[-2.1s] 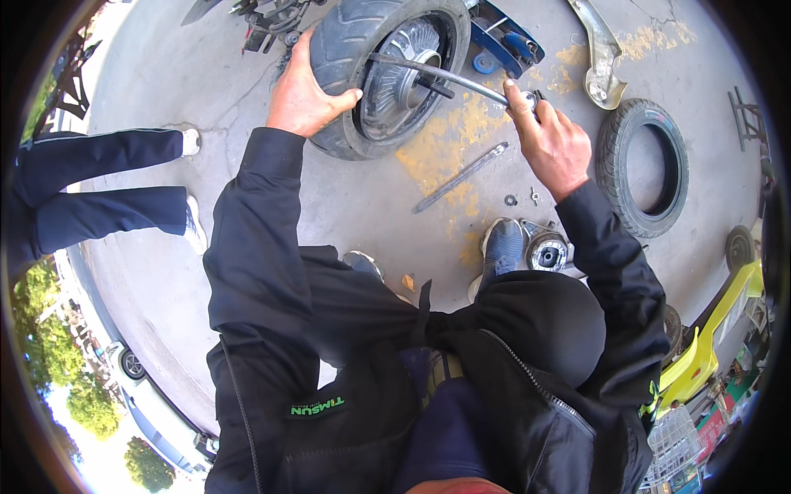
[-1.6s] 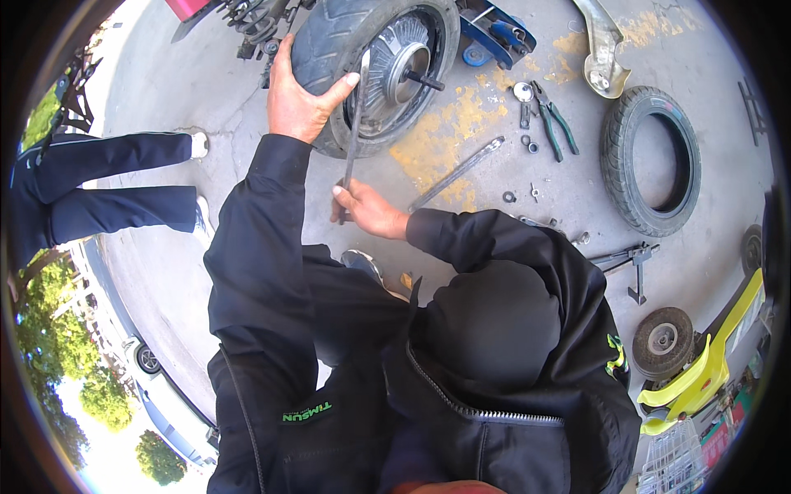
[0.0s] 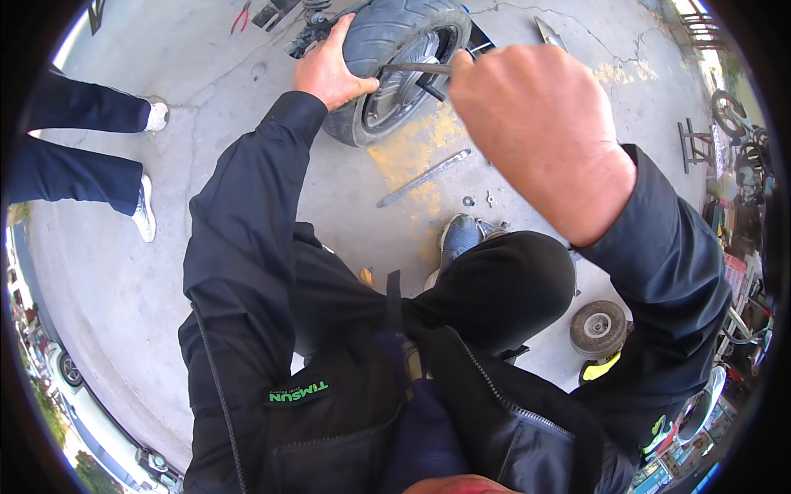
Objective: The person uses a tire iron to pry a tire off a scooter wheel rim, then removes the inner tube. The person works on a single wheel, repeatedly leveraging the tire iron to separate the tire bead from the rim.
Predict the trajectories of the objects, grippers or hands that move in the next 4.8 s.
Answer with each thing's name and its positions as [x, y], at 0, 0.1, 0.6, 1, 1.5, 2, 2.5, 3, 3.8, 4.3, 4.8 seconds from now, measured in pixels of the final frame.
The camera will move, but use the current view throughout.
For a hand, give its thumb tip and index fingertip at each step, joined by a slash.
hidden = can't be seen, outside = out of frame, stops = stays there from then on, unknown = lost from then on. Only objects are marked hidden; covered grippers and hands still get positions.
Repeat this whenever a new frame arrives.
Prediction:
scooter wheel with hub motor and tire: [395, 69] [393, 66] [386, 76] [385, 79] [391, 79] [377, 82] [376, 83] [375, 84] [388, 84] [345, 67] [392, 64]
round-handled steel tire iron: [435, 69] [413, 67] [436, 103] [368, 121] [348, 178] [395, 179] [367, 182] [358, 179] [512, 179] [508, 206] [508, 206]
left hand: [373, 80]/[349, 16] [376, 75]/[352, 12] [363, 89]/[335, 21] [358, 86]/[313, 26] [371, 77]/[322, 23] [346, 124]/[296, 54] [344, 117]/[305, 49] [343, 120]/[300, 52] [349, 53]/[311, 21] [302, 32]/outside [363, 52]/[325, 8]
right hand: [491, 89]/[475, 71] [465, 103]/[455, 83] [494, 135]/[475, 100] [394, 141]/[397, 134] [368, 216]/[368, 213] [420, 209]/[417, 204] [393, 211]/[386, 202] [377, 204]/[368, 200] [513, 183]/[528, 188] [510, 250]/[522, 246] [523, 268]/[523, 293]

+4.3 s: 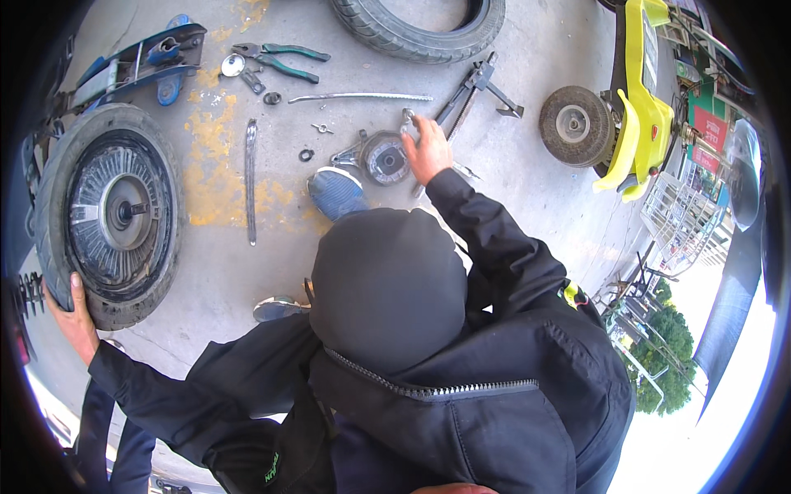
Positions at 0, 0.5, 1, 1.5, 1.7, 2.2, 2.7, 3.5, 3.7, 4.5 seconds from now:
scooter wheel with hub motor and tire: [109, 216] [99, 208] [108, 230] [128, 260] [131, 260] [121, 280] [109, 292] [98, 314] stops
ratcheting bead breaker tool: [462, 105] [462, 105] [435, 123] [518, 183] [563, 296] hidden hidden hidden hidden hidden
left hand: [69, 278]/[44, 280] [85, 257]/[50, 274] [106, 299]/[59, 286] [157, 334]/[96, 321] [178, 320]/[108, 304] [168, 316]/[105, 291] [141, 273]/[106, 288] [139, 291]/[110, 305] [135, 300]/[109, 313] [136, 312]/[113, 314]
right hand: [402, 134]/[412, 117] [448, 115]/[472, 134] [459, 118]/[467, 134] [539, 178]/[540, 190] [563, 193]/[544, 204] [432, 430]/[373, 361] outside unknown

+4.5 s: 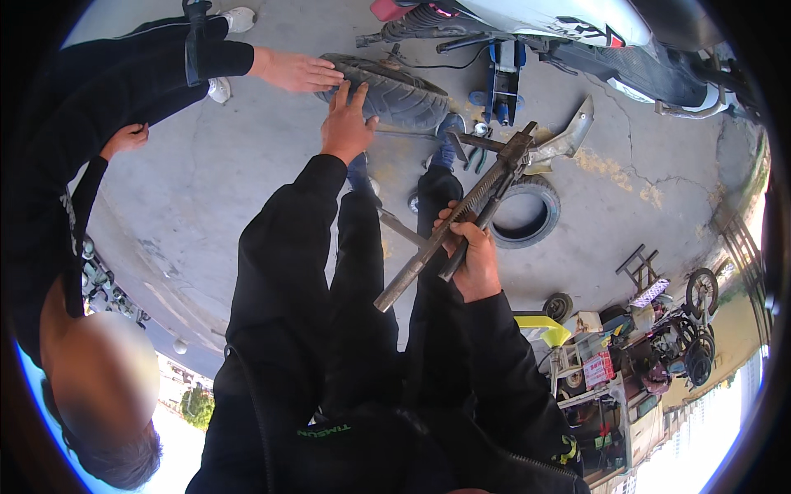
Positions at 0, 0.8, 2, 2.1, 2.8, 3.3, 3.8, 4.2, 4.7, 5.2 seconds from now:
ratcheting bead breaker tool: [467, 210] [464, 171] [451, 129] [453, 127] [448, 134] [443, 146] [434, 143] [443, 138] [438, 135] [446, 127]
left hand: [374, 119]/[363, 83] [417, 239]/[400, 246] [416, 187]/[406, 197] [424, 180]/[412, 191] [421, 181]/[410, 191] [410, 179]/[399, 189] [402, 176]/[390, 184] [408, 175]/[397, 181] [411, 171]/[401, 177] [411, 165]/[395, 172]
right hand: [457, 227]/[451, 206] [506, 229]/[500, 220] [560, 151]/[570, 143] [558, 153]/[564, 146] [499, 216]/[516, 219] [425, 244]/[435, 254] [381, 226]/[393, 226] [488, 227]/[493, 234] [411, 235]/[420, 236] [415, 228]/[423, 229]

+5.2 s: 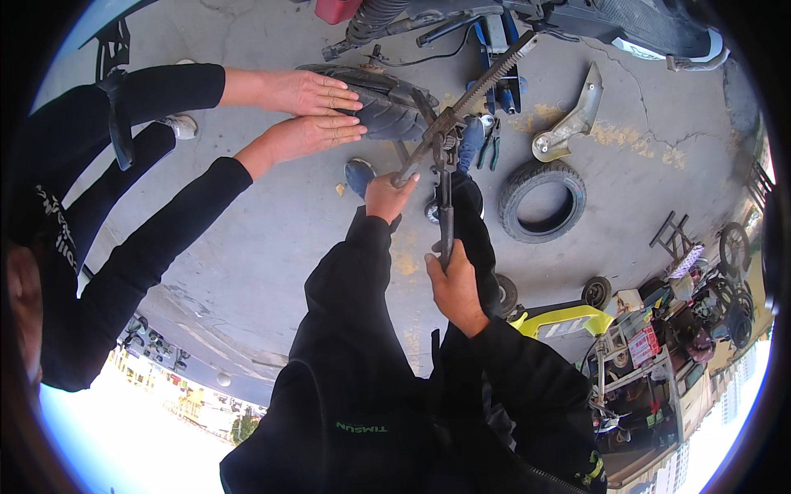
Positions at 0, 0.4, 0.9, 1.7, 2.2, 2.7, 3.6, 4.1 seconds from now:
scooter wheel with hub motor and tire: [368, 104] [368, 104] [368, 104] [368, 104] [368, 104] [368, 104] [386, 109] [357, 106]
ratcheting bead breaker tool: [444, 127] [434, 139] [440, 136] [427, 136] [454, 137] [470, 127] [493, 332] [478, 271]
left hand: [415, 176]/[400, 187] [407, 182]/[395, 189] [407, 180]/[394, 185] [406, 174]/[395, 180] [416, 175]/[401, 183] [362, 195]/[347, 200] [346, 117]/[383, 90] [306, 132]/[340, 91]
right hand: [430, 251]/[439, 250] [480, 254]/[493, 256] [434, 264]/[445, 265] [387, 231]/[398, 229] [564, 190]/[569, 184] [582, 155]/[581, 151] [452, 377]/[447, 388] [437, 268]/[430, 273]

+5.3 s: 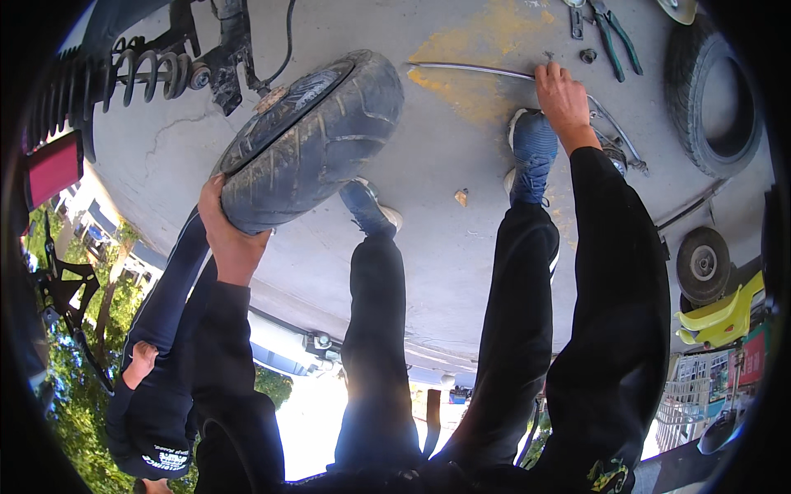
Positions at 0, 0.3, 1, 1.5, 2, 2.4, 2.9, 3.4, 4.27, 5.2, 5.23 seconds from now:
scooter wheel with hub motor and tire: [309, 140] [298, 146] [331, 142] [319, 152] [312, 151] [290, 155] [346, 144] [345, 155] [358, 177] [372, 184] [374, 185]
round-handled steel tire iron: [617, 127] [617, 127] [592, 112] [550, 99] [433, 178] [375, 199] [388, 230] [433, 162] [384, 160] [393, 132] [388, 134]
flat steel tire iron: [494, 70] [535, 15] stops
left hand: [256, 219]/[213, 179] [246, 229]/[212, 178] [324, 239]/[283, 182] [352, 241]/[302, 181] [344, 228]/[285, 169] [314, 196]/[303, 135] [294, 224]/[255, 169] [269, 169]/[271, 166] [341, 194]/[336, 180] [381, 219]/[375, 209] [383, 219]/[377, 209]
right hand: [539, 79]/[541, 75] [598, 100]/[611, 87] [611, 126]/[610, 123] [574, 142]/[576, 124] [409, 104]/[415, 142] [350, 135]/[353, 168] [337, 222]/[351, 228] [492, 189]/[491, 160] [422, 129]/[417, 126] [393, 180]/[394, 169] [388, 182]/[389, 173]

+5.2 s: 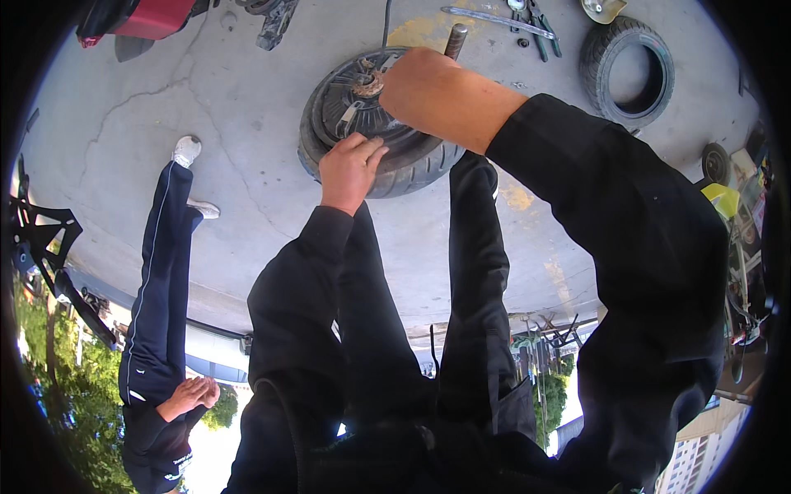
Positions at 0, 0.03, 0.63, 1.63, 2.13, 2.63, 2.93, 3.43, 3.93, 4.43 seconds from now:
scooter wheel with hub motor and tire: [381, 121] [382, 122] [399, 110] [395, 111] [402, 118] [395, 117] [397, 117] [398, 121] [393, 122] [405, 118]
round-handled steel tire iron: [439, 72] [436, 72] [411, 106] [461, 113] [457, 125] [453, 183] [445, 175] [486, 152] [460, 101] [478, 184]
left hand: [386, 148]/[381, 140] [387, 149]/[382, 141] [378, 154]/[374, 143] [406, 109]/[401, 102] [404, 141]/[403, 133] [397, 133]/[393, 125] [413, 140]/[410, 133] [405, 144]/[400, 135] [408, 148]/[408, 140] [415, 140]/[410, 134]
right hand: [420, 107]/[417, 102] [417, 108]/[414, 104] [401, 156]/[396, 148] [439, 157]/[432, 144] [439, 167]/[431, 159] [447, 188]/[447, 181] [444, 199]/[446, 196] [497, 174]/[498, 168] [459, 136]/[461, 137] [459, 183]/[466, 176]

